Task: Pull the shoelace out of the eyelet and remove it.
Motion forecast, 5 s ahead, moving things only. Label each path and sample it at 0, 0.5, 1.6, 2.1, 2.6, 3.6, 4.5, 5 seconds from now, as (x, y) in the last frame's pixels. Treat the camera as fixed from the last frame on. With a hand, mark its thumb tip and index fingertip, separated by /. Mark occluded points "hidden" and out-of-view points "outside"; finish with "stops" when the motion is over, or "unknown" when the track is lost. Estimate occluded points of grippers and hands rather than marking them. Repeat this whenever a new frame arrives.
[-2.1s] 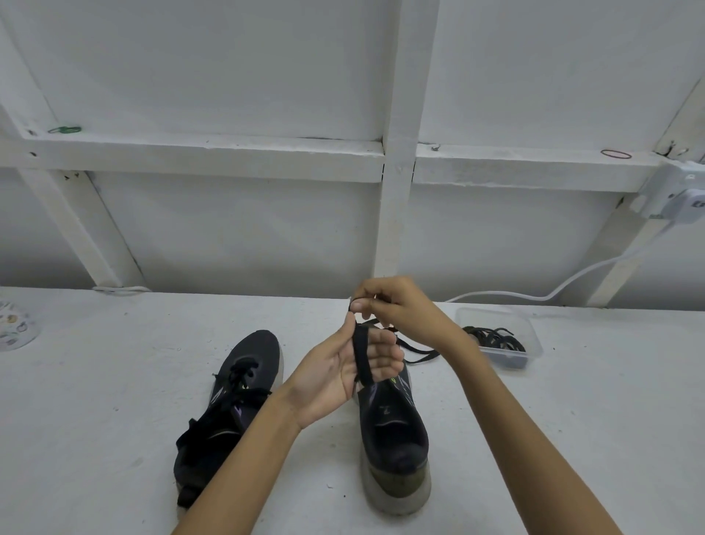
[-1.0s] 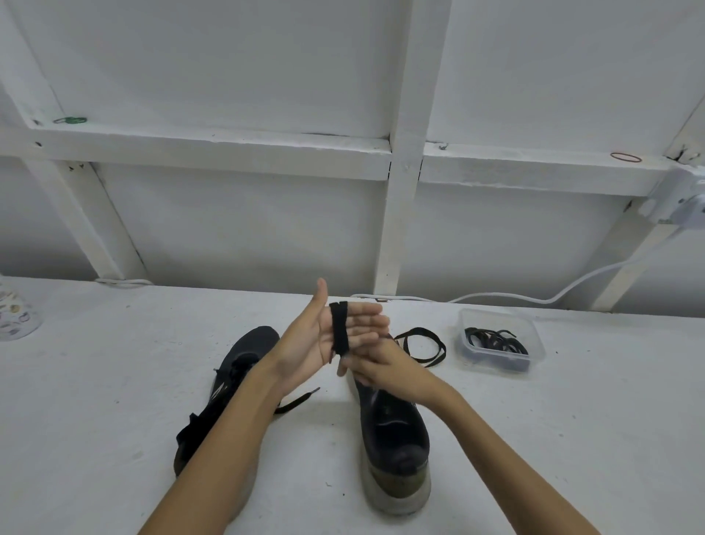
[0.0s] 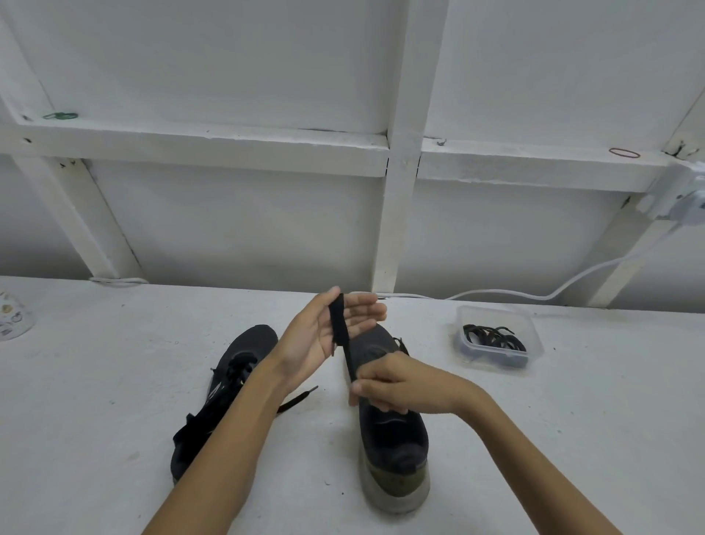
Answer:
black shoelace: (339, 323) (355, 348) (347, 333) (348, 342) (351, 334) (357, 360) (356, 345) (363, 343)
left hand: (339, 287)/(378, 301) (339, 296)/(398, 345) (325, 277)/(397, 324) (338, 294)/(390, 335) (327, 279)/(394, 315) (366, 315)/(395, 363) (383, 310)/(379, 354) (354, 315)/(357, 345)
right hand: (351, 380)/(356, 404) (362, 313)/(361, 325) (359, 336)/(357, 346) (365, 329)/(372, 344) (371, 352)/(374, 370) (366, 323)/(364, 335) (369, 306)/(366, 320) (367, 307)/(366, 321)

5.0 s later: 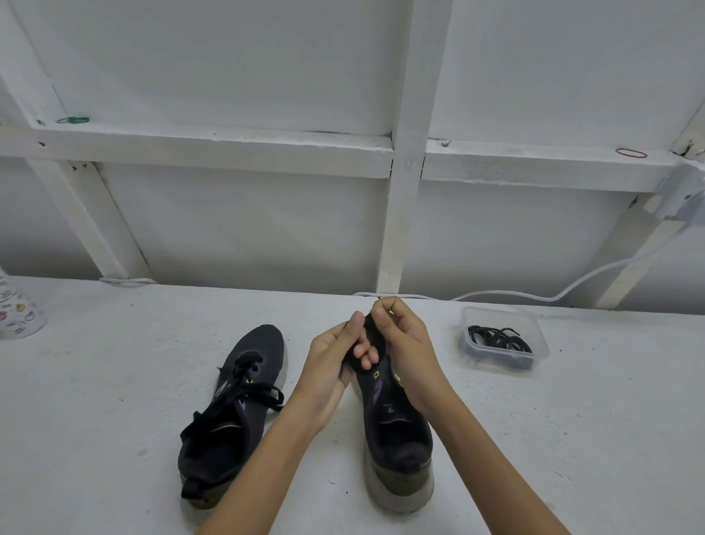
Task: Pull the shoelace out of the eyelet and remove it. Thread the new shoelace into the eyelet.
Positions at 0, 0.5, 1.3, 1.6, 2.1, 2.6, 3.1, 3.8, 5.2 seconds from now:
black shoelace: (367, 342) (373, 357) (364, 365) (366, 368) (365, 366) (370, 362) (370, 361) (372, 362) (528, 401)
left hand: (358, 314)/(361, 345) (377, 328)/(364, 361) (371, 336)/(365, 366) (377, 340)/(368, 373) (380, 345)/(379, 365) (376, 343)/(376, 358) (376, 342)/(380, 347) (376, 342)/(381, 341) (519, 388)/(516, 390)
right hand: (371, 307)/(371, 321) (371, 322)/(364, 334) (372, 365)/(362, 342) (383, 364)/(366, 346) (381, 351)/(371, 340) (379, 356)/(373, 339) (374, 352)/(380, 333) (386, 343)/(387, 341) (533, 389)/(541, 390)

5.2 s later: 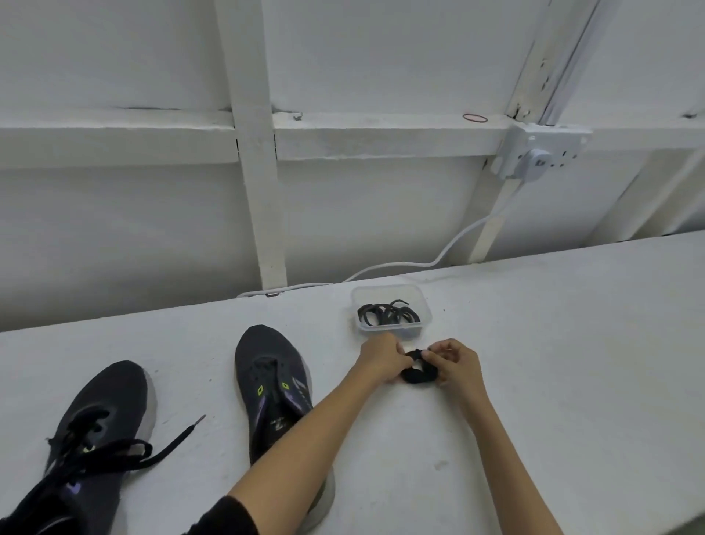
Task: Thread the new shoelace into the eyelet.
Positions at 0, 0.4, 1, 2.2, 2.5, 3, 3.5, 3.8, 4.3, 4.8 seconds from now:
black sneaker: (278, 406) (278, 406) (316, 433) (166, 497) stops
black sneaker: (86, 463) (86, 463) (86, 463) (108, 496) (115, 497) (109, 496) (88, 506) (89, 508) (67, 516) (40, 522)
black shoelace: (97, 454) (97, 454) (97, 454) (119, 444) (120, 447) (136, 440) (126, 425) (125, 443) (122, 442) (86, 434)
left hand: (410, 359)/(407, 362) (346, 331)/(351, 324) (296, 388)/(280, 379) (28, 484)/(78, 447) (90, 516)/(85, 460) (89, 501)/(84, 470) (7, 426)/outside (93, 492)/(78, 454) (62, 480)/(73, 461) outside
right hand: (423, 355)/(429, 355) (433, 345)/(446, 328) (318, 375)/(326, 362) (104, 471)/(110, 456) (87, 467)/(96, 475) (76, 280)/(87, 273) (87, 492)/(105, 464) (93, 483)/(92, 465) (83, 463)/(95, 463) (202, 298)/(192, 308)

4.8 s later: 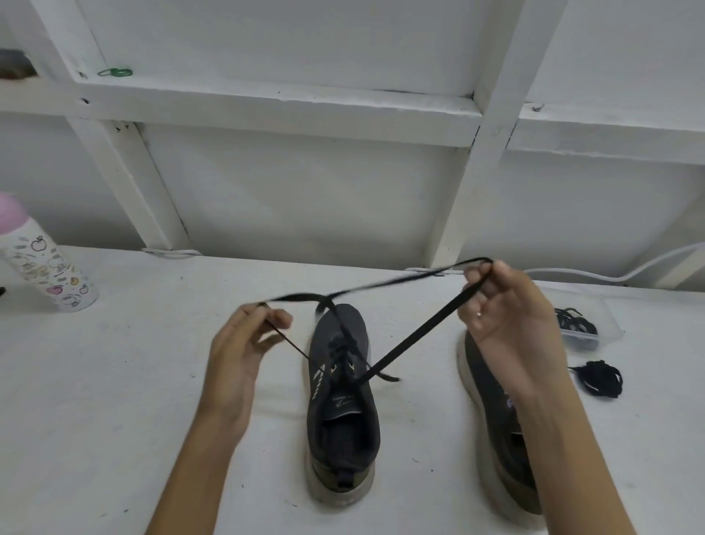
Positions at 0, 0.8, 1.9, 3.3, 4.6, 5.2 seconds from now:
black shoelace: (346, 351) (343, 359) (345, 360) stops
left hand: (264, 311)/(277, 318) (340, 398)/(338, 367) (333, 395)/(337, 362) stops
right hand: (490, 266)/(483, 272) (361, 367)/(358, 377) (360, 368)/(365, 380) (359, 376)/(367, 387) (386, 337)/(408, 327) (411, 314)/(410, 323)

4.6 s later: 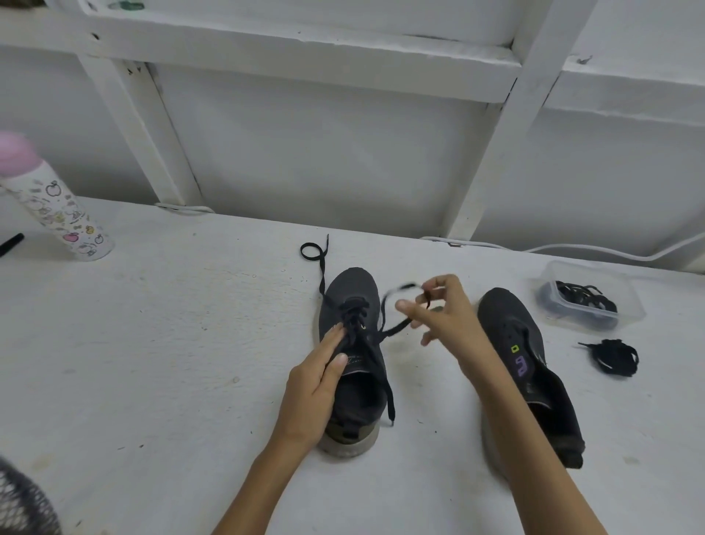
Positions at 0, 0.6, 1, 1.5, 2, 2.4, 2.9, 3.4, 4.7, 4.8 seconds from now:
black shoelace: (361, 325) (360, 322) (356, 322) (358, 325) (353, 322) (349, 319) (347, 316) stops
left hand: (341, 354)/(343, 323) (341, 354)/(344, 323) (342, 352)/(347, 322) (343, 353)/(347, 326) (349, 342)/(348, 344) (336, 317)/(333, 326) (327, 305)/(328, 312) (304, 285)/(307, 293) (287, 271)/(291, 282) (317, 288)/(317, 303)
right hand: (399, 300)/(421, 292) (426, 278)/(425, 287) (367, 334)/(376, 345) (413, 319)/(421, 318) (355, 341)/(355, 317) (359, 340)/(358, 312) (357, 344)/(359, 314) stops

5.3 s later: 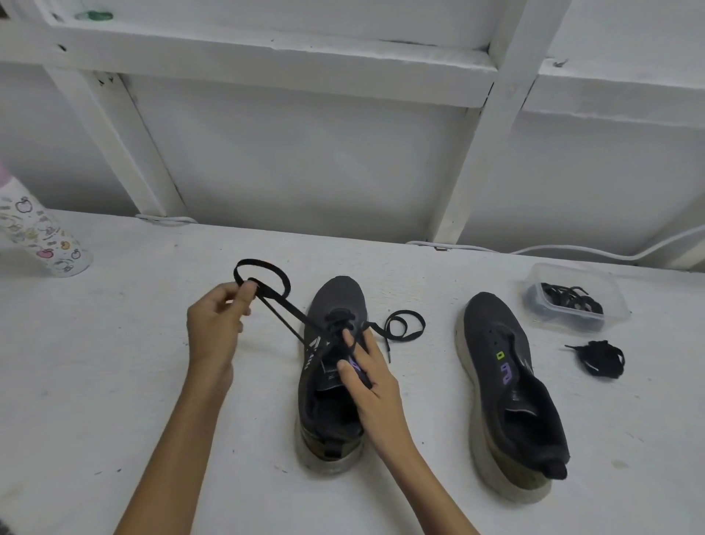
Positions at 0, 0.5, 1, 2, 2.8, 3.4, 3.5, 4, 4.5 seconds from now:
black shoelace: (319, 327) (333, 329) (331, 331) (325, 330) (333, 331) (335, 329) stops
left hand: (250, 279)/(253, 284) (307, 328)/(306, 335) (310, 350)/(315, 348) (308, 347)/(315, 354) (327, 364)/(325, 333) stops
right hand: (341, 363)/(343, 327) (337, 361)/(341, 323) (319, 364)/(327, 331) (319, 353)/(323, 347) (342, 343)/(343, 346) (345, 341)/(348, 348) (350, 336)/(351, 344) (347, 337)/(351, 346) (351, 335)/(362, 347)

